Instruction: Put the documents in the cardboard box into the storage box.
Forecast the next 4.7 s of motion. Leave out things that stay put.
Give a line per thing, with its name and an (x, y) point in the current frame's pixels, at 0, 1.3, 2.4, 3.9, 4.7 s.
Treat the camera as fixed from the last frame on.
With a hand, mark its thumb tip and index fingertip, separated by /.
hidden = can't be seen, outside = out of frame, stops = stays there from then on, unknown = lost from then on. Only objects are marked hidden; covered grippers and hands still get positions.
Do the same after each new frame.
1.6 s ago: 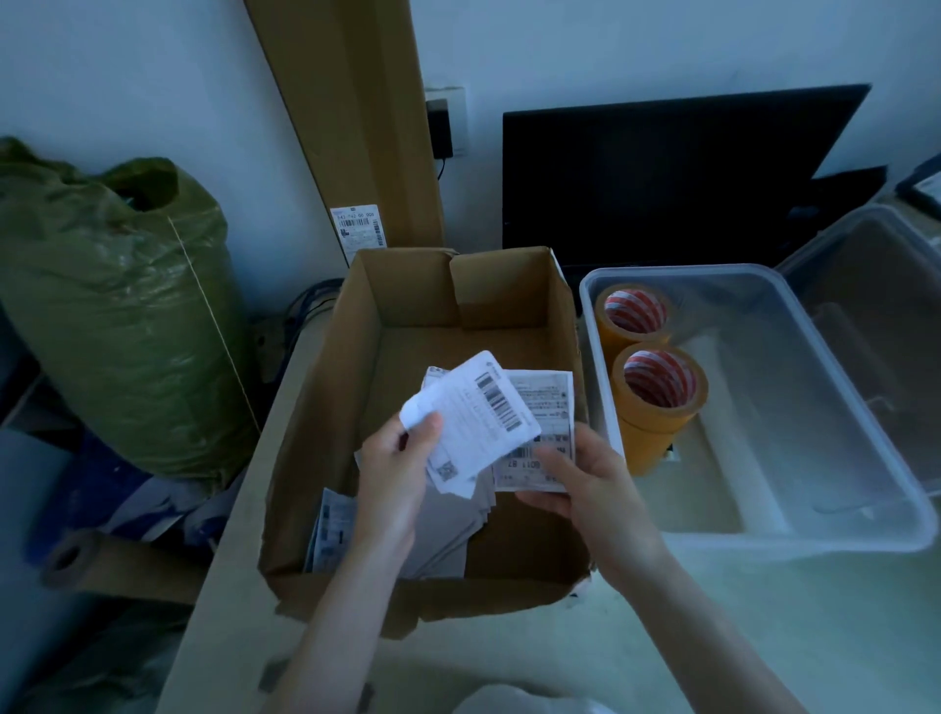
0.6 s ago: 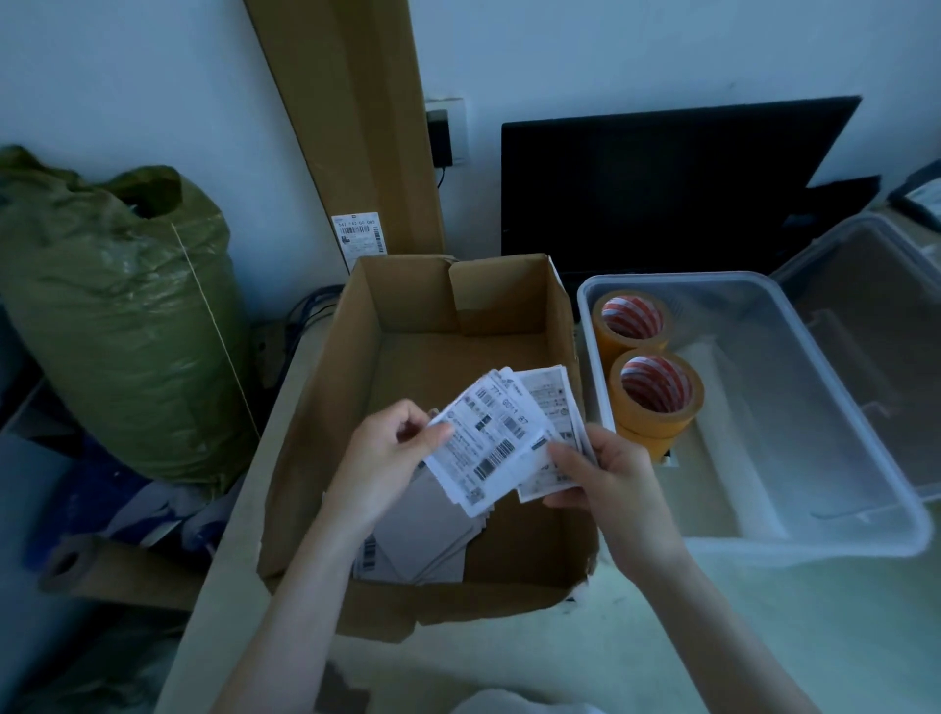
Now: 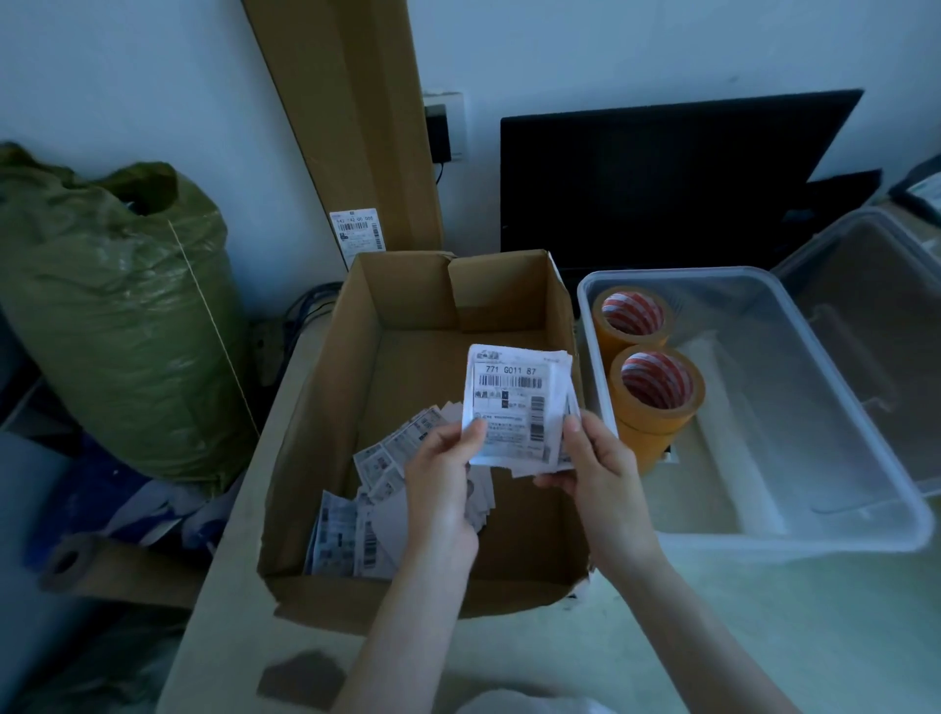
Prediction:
stack of white shipping labels: (518, 409) (563, 433) (503, 433) (558, 436) (542, 448)
left hand: (483, 423)/(486, 428) (453, 526)/(428, 505) (451, 416)/(465, 415) (411, 445)/(414, 431) (439, 395)/(459, 374)
right hand: (568, 417)/(540, 409) (584, 450)/(572, 424) (552, 440)/(532, 432) (581, 451)/(577, 421) (563, 451)/(549, 433)

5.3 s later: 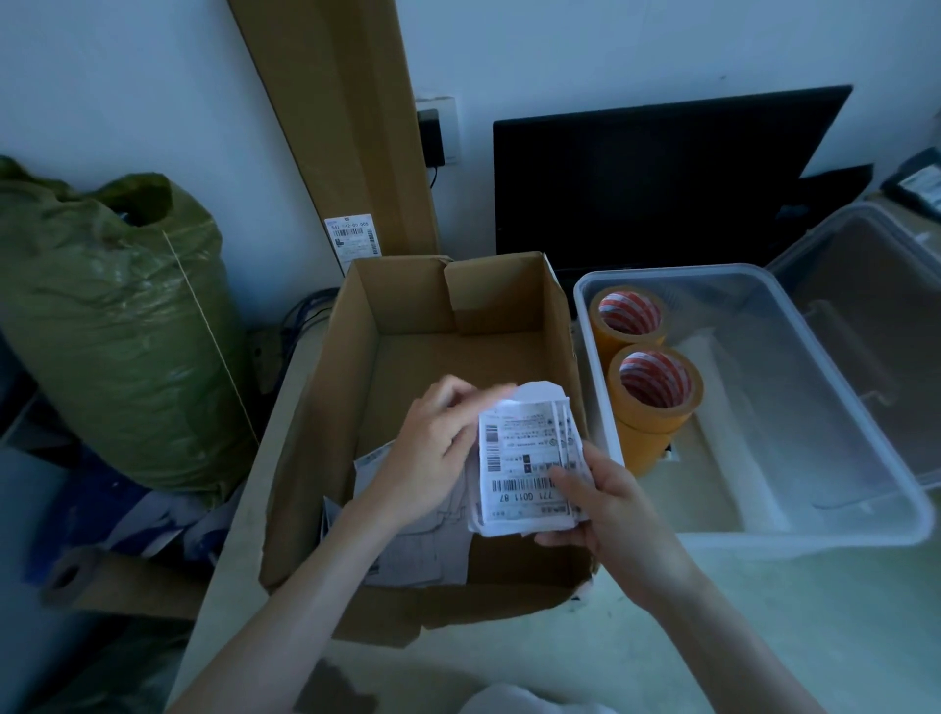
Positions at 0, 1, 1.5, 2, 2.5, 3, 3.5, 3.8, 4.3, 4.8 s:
stack of white shipping labels: (526, 462) (549, 456) (545, 445) (505, 435) (461, 427) (467, 479) (463, 462) (523, 416) (693, 443) (663, 506)
left hand: (479, 414)/(513, 386) (403, 481)/(411, 477) (402, 403)/(418, 397) (459, 399)/(466, 392) (457, 434)/(455, 417) (453, 472)/(465, 465) (454, 462)/(460, 450) (509, 419)/(510, 397) (677, 442)/(673, 416) (639, 413)/(649, 410)
right hand: (547, 467)/(532, 444) (574, 470)/(564, 444) (566, 461)/(556, 435) (542, 444)/(529, 422) (488, 419)/(474, 410) (493, 472)/(481, 460) (495, 451)/(485, 455) (551, 405)/(547, 391) (727, 460)/(713, 455) (703, 508)/(695, 498)

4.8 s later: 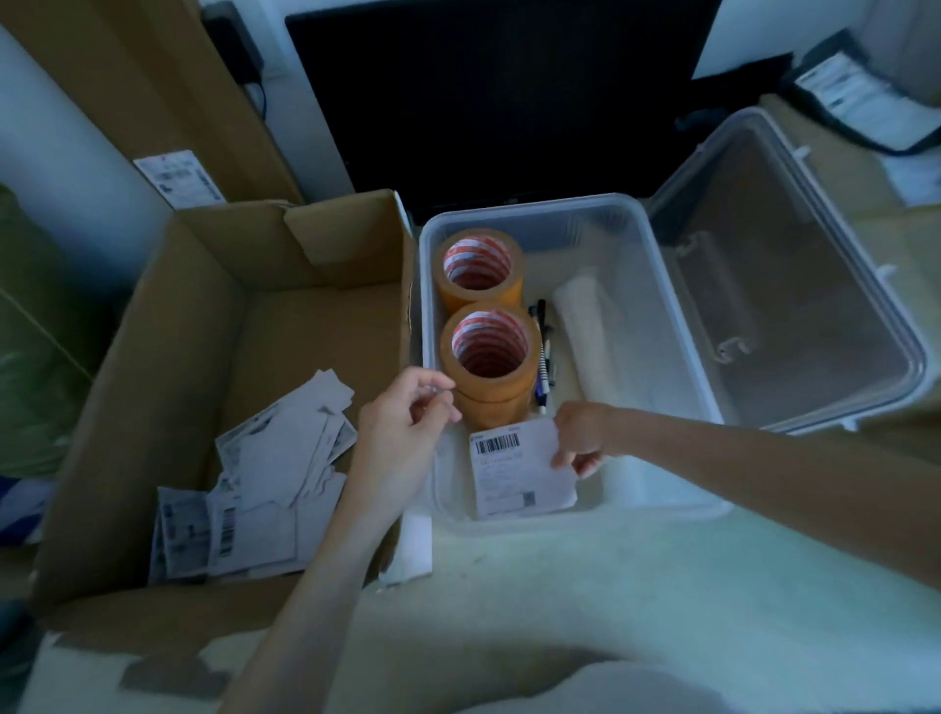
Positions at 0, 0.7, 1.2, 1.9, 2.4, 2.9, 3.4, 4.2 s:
stack of white shipping labels: (520, 468) (501, 470) stops
stack of white printed barcode labels: hidden hidden hidden (306, 444) (304, 451) (232, 423) (241, 451) (292, 448)
left hand: (448, 391)/(458, 387) (390, 383)/(406, 379) (253, 410)/(263, 403) (324, 462)/(295, 435) (278, 464)/(286, 461) (206, 426)/(219, 411) (192, 435)/(216, 429) (232, 441)/(244, 405)
right hand: (559, 468)/(556, 456) (544, 432)/(521, 423) (353, 457)/(327, 449) (338, 445)/(315, 430) (336, 441)/(314, 427) (299, 438)/(300, 419) (286, 481)/(279, 481) (291, 429)/(281, 420)

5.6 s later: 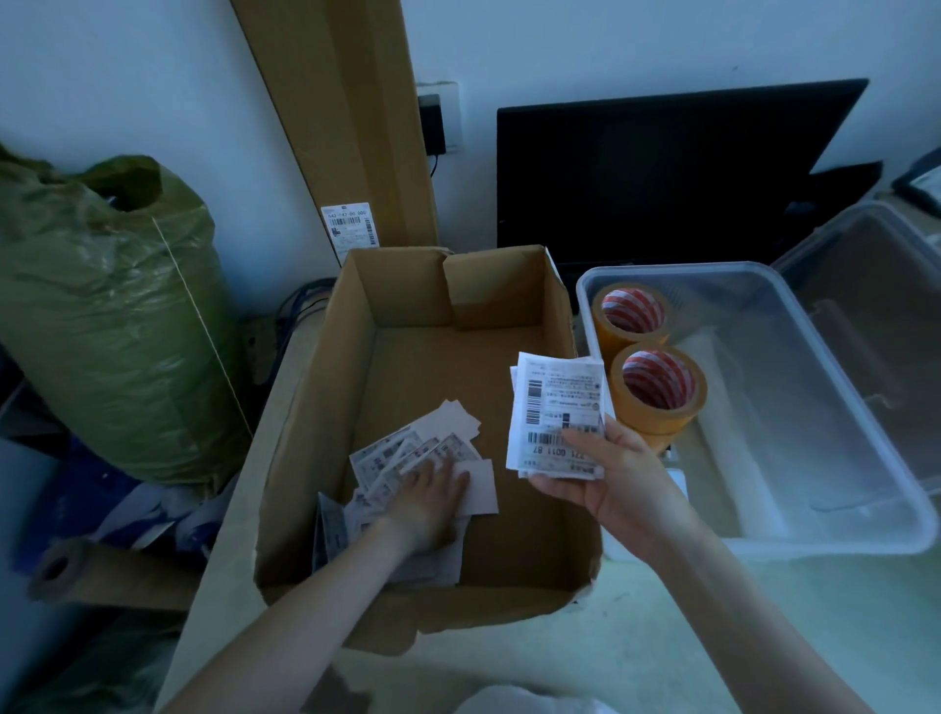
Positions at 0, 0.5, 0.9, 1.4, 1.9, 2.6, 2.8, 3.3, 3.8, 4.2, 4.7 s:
stack of white printed barcode labels: (559, 417) (566, 428) (545, 431) (539, 439) (562, 433) (560, 432) (562, 432) (560, 433) (561, 427) (557, 421) (543, 427)
left hand: (451, 520)/(465, 464) (446, 447)/(457, 466) (464, 435)/(470, 412) (476, 425)/(476, 425) (442, 480)/(417, 444) (424, 463)/(421, 461) (420, 487)/(415, 485) (429, 503)/(429, 494) (422, 415)/(437, 407) (464, 417)/(473, 412) (499, 441)/(495, 437)
right hand: (558, 432)/(546, 407) (572, 440)/(562, 406) (552, 438)/(539, 407) (545, 454)/(533, 424) (565, 452)/(558, 421) (564, 450)/(556, 419) (563, 451)/(558, 421) (563, 450)/(561, 421) (564, 444)/(559, 411) (553, 430)/(535, 412) (542, 437)/(531, 415)

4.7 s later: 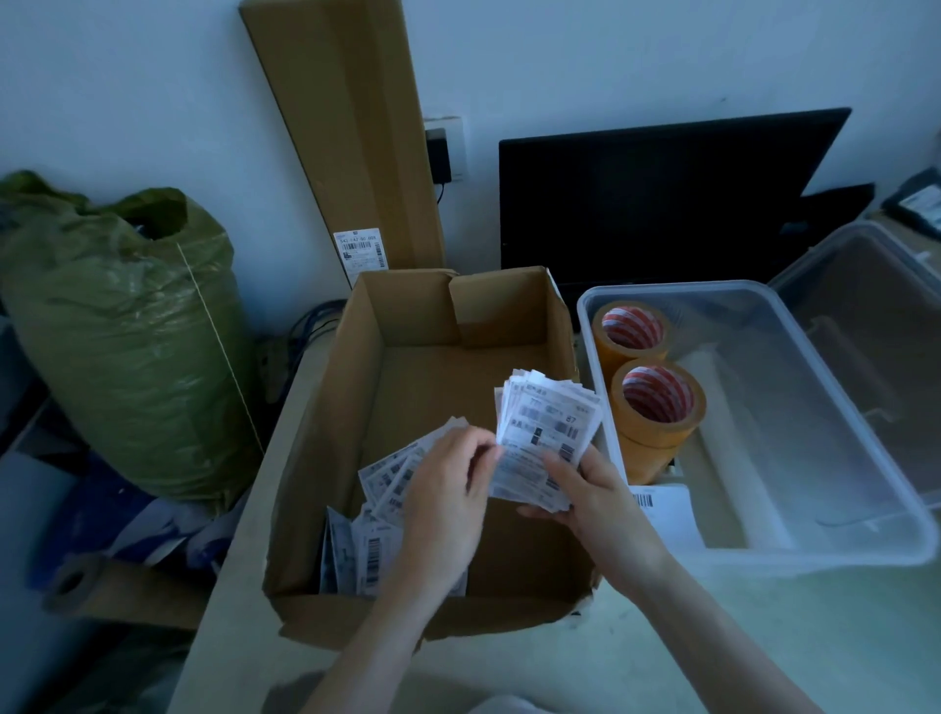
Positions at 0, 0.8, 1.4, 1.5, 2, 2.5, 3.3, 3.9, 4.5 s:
left hand: (501, 452)/(498, 449) (414, 506)/(392, 466) (396, 482)/(400, 470) (397, 483)/(402, 472) (416, 460)/(406, 433) (462, 423)/(442, 387) (471, 443)/(475, 456) (432, 425)/(440, 423) (408, 476)/(397, 461)
right hand: (543, 449)/(532, 426) (557, 460)/(554, 433) (555, 463)/(552, 436) (556, 463)/(554, 435) (558, 461)/(555, 435) (535, 437)/(521, 418) (547, 437)/(530, 418) (539, 449)/(531, 428) (541, 451)/(534, 430)

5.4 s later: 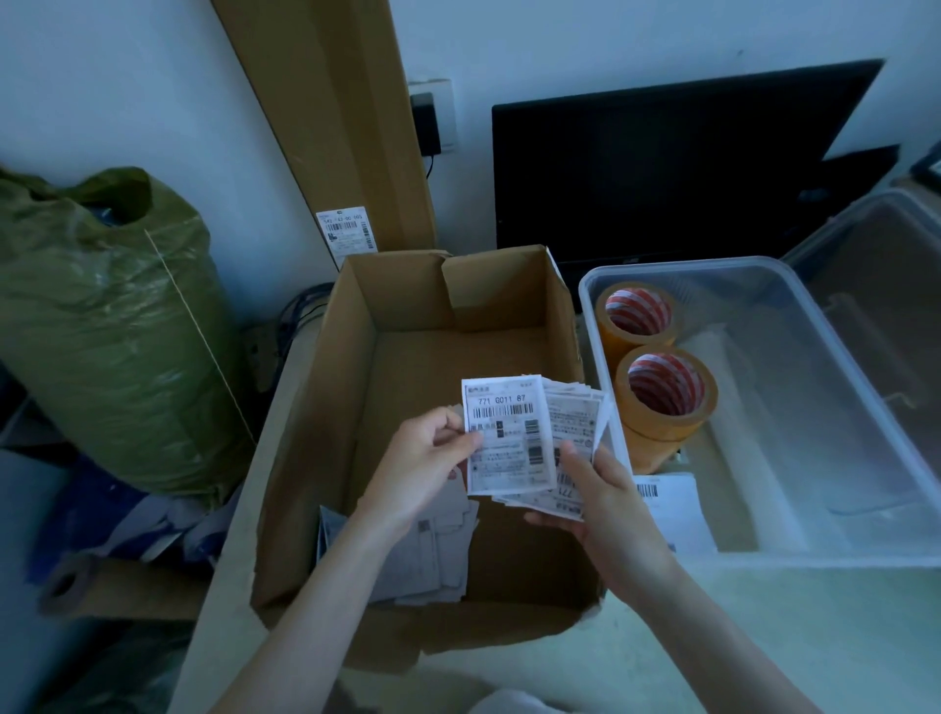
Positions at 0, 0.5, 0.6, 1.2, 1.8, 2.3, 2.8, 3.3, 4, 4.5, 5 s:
stack of white printed barcode labels: (550, 446) (546, 448) (541, 450) (444, 437) (456, 452) (456, 435) (641, 462) (663, 517) (677, 510) stops
left hand: (481, 431)/(483, 440) (515, 440)/(495, 441) (503, 416)/(492, 406) (427, 442)/(433, 431) (445, 456)/(443, 432) (435, 401)/(449, 414) (554, 405)/(584, 426) (537, 441)/(558, 449) (496, 437)/(516, 441) (451, 461)/(428, 423) (459, 449)/(445, 429)
right hand: (558, 441)/(542, 422) (547, 454)/(540, 428) (545, 455)/(535, 428) (465, 427)/(457, 434) (477, 456)/(468, 443) (475, 432)/(470, 430) (672, 445)/(668, 450) (698, 497)/(676, 496) (679, 468)/(663, 468) (528, 452)/(512, 446) (531, 463)/(515, 453)

